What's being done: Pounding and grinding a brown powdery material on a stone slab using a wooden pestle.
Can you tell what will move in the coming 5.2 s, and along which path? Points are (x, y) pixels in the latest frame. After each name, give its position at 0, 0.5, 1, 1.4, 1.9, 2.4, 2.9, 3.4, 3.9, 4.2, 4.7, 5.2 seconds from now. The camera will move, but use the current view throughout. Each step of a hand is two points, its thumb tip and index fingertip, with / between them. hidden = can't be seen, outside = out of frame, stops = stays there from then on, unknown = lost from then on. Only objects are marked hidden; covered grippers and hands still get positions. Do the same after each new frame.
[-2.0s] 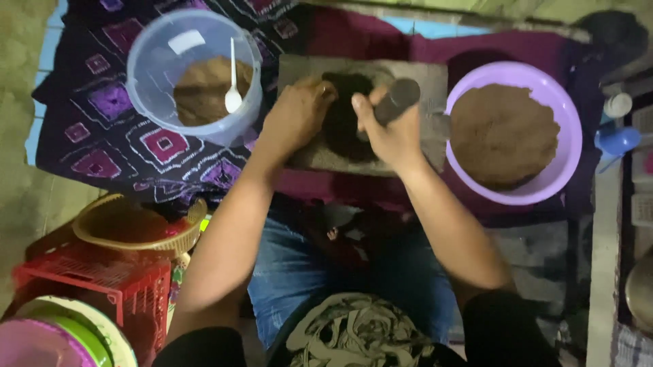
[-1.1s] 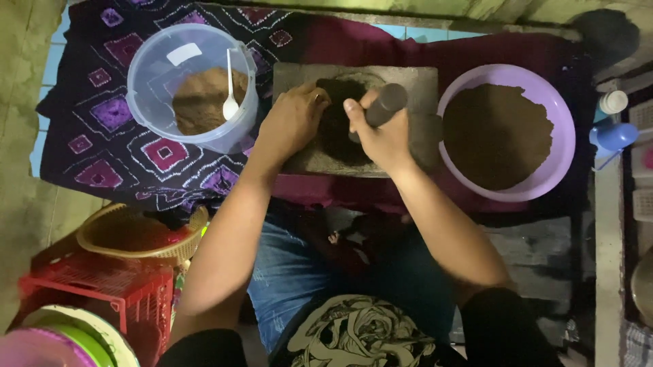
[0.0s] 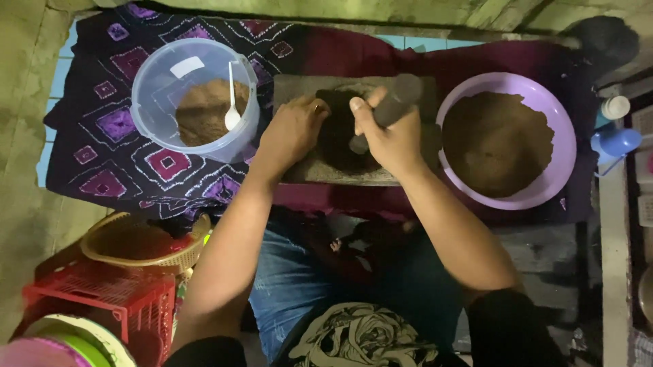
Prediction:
dark wooden pestle: (388, 111) (392, 98) (394, 113) (387, 115) (392, 113) (388, 107) (390, 86) (388, 87) (401, 81) (398, 83) stops
left hand: (327, 111)/(324, 113) (327, 109)/(324, 114) (326, 112)/(323, 114) (325, 112)/(319, 119) (322, 110)/(316, 119) (323, 109)/(314, 120) (322, 118)/(323, 121) (337, 144)/(348, 146) (342, 125)/(344, 125) (336, 123)/(341, 129) (328, 115)/(334, 111) (338, 130)/(333, 139)
right hand: (354, 96)/(364, 123) (364, 85)/(371, 99) (365, 99)/(375, 111) (358, 103)/(369, 114) (362, 102)/(373, 110) (360, 95)/(371, 102) (362, 77)/(370, 102) (357, 84)/(367, 102) (370, 78)/(378, 101) (368, 79)/(378, 99) (366, 81)/(378, 103) (366, 80)/(376, 96)

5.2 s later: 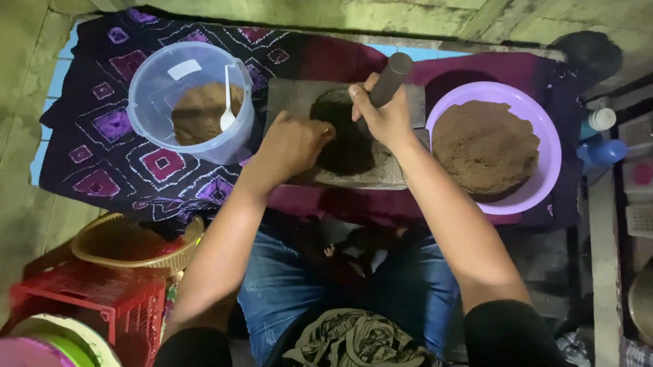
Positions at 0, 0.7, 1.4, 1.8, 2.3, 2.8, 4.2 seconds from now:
dark wooden pestle: (382, 93) (381, 93) (367, 115) (353, 120) (357, 119) (368, 115) (368, 110)
left hand: (327, 133)/(323, 142) (321, 129)/(323, 135) (315, 117)/(316, 118) (317, 116)/(317, 118) (318, 117)/(319, 116) (313, 118)/(316, 119) (319, 117)/(319, 116)
right hand: (354, 86)/(364, 102) (354, 86)/(365, 98) (342, 100)/(348, 120) (327, 106)/(335, 132) (331, 105)/(340, 133) (345, 102)/(353, 121) (337, 94)/(346, 123)

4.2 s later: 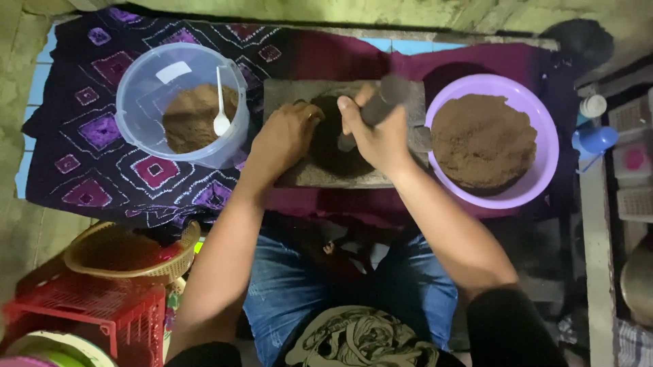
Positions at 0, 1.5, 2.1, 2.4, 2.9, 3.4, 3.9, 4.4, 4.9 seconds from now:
dark wooden pestle: (373, 111) (397, 97) (368, 105) (382, 107) (386, 136) (383, 122) (381, 133) (394, 125) (392, 105)
left hand: (319, 118)/(319, 117) (316, 120)/(319, 119) (313, 117)/(317, 112) (315, 115)/(315, 116) (314, 114)/(311, 121) stops
right hand: (340, 96)/(350, 125) (359, 80)/(373, 102) (336, 95)/(344, 120) (347, 96)/(356, 103) (355, 118)/(360, 135) (352, 108)/(357, 118) (349, 113)/(356, 128) (360, 101)/(365, 113) (360, 87)/(367, 103)

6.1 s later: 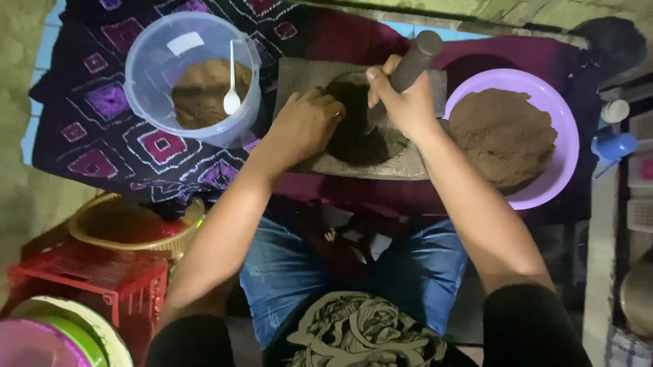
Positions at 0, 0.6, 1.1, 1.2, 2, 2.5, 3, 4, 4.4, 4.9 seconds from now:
dark wooden pestle: (401, 77) (402, 85) (404, 83) (405, 83) (408, 87) (412, 89) (398, 110) (411, 117) (400, 114) (413, 98)
left hand: (338, 117)/(338, 119) (342, 105)/(342, 105) (341, 129)/(342, 127) (341, 133)/(344, 129) (339, 107)/(346, 101) (334, 106)/(339, 103) (327, 97)/(330, 98) stops
right hand: (373, 69)/(389, 84) (369, 79)/(379, 102) (374, 78)/(385, 97) (375, 77)/(387, 98) (375, 82)/(386, 103) (383, 74)/(388, 102) (367, 98)/(368, 124) (376, 98)/(385, 123) (366, 96)/(372, 127) (377, 81)/(384, 111)

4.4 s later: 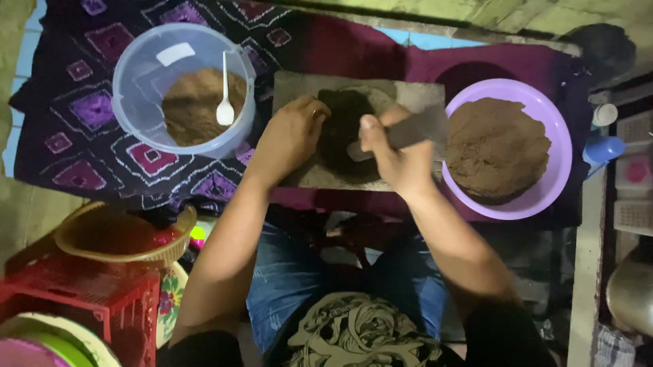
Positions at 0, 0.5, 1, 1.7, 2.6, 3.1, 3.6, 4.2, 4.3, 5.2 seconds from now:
dark wooden pestle: (400, 135) (414, 118) (418, 139) (386, 126) (390, 133) (390, 132) (393, 126) (402, 138) (424, 137) (417, 138)
right hand: (365, 116)/(371, 147) (377, 101)/(384, 130) (380, 119)/(385, 143) (358, 114)/(359, 139) (360, 119)/(361, 144) (357, 120)/(356, 140) (364, 116)/(369, 140) (375, 118)/(381, 138) (389, 116)/(399, 133) (382, 119)/(388, 129)

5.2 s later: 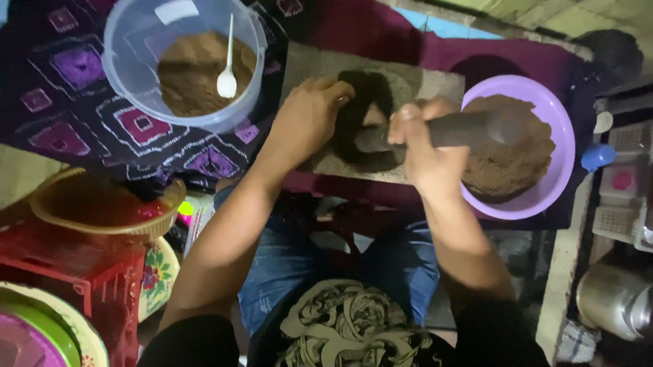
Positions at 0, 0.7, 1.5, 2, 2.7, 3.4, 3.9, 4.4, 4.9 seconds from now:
dark wooden pestle: (441, 133) (417, 117) (438, 153) (448, 148) (426, 108) (448, 141) (445, 137) (417, 110) (421, 112)
left hand: (347, 96)/(349, 99) (344, 97)/(350, 99) (343, 94)/(349, 94) (343, 93)/(351, 93) (344, 92)/(349, 95) (346, 93)/(351, 95) (347, 94)/(349, 96) (352, 108)/(350, 107) (365, 102)/(370, 103)
right hand: (405, 109)/(411, 120) (387, 100)/(393, 116) (395, 121)/(400, 148) (405, 120)/(410, 136) (394, 90)/(404, 102) (407, 110)/(417, 122) (413, 109)/(422, 118) (385, 94)/(390, 110) (395, 91)/(394, 115)

